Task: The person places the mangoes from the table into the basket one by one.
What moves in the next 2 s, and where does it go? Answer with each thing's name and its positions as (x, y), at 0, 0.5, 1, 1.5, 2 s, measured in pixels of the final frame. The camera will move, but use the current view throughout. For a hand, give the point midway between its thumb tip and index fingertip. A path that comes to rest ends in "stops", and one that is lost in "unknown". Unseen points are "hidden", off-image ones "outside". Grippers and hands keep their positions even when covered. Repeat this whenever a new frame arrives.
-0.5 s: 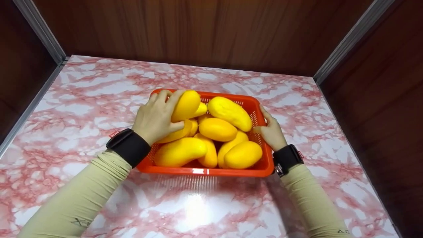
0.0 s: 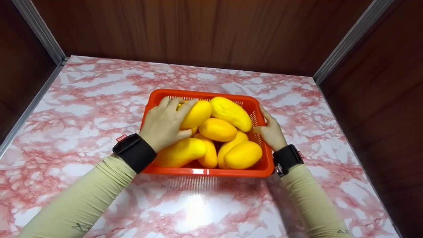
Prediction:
yellow mango: (194, 114) (205, 125) (216, 133) (219, 138) (219, 140)
left hand: (199, 112) (208, 123) (221, 132) (224, 138) (221, 138)

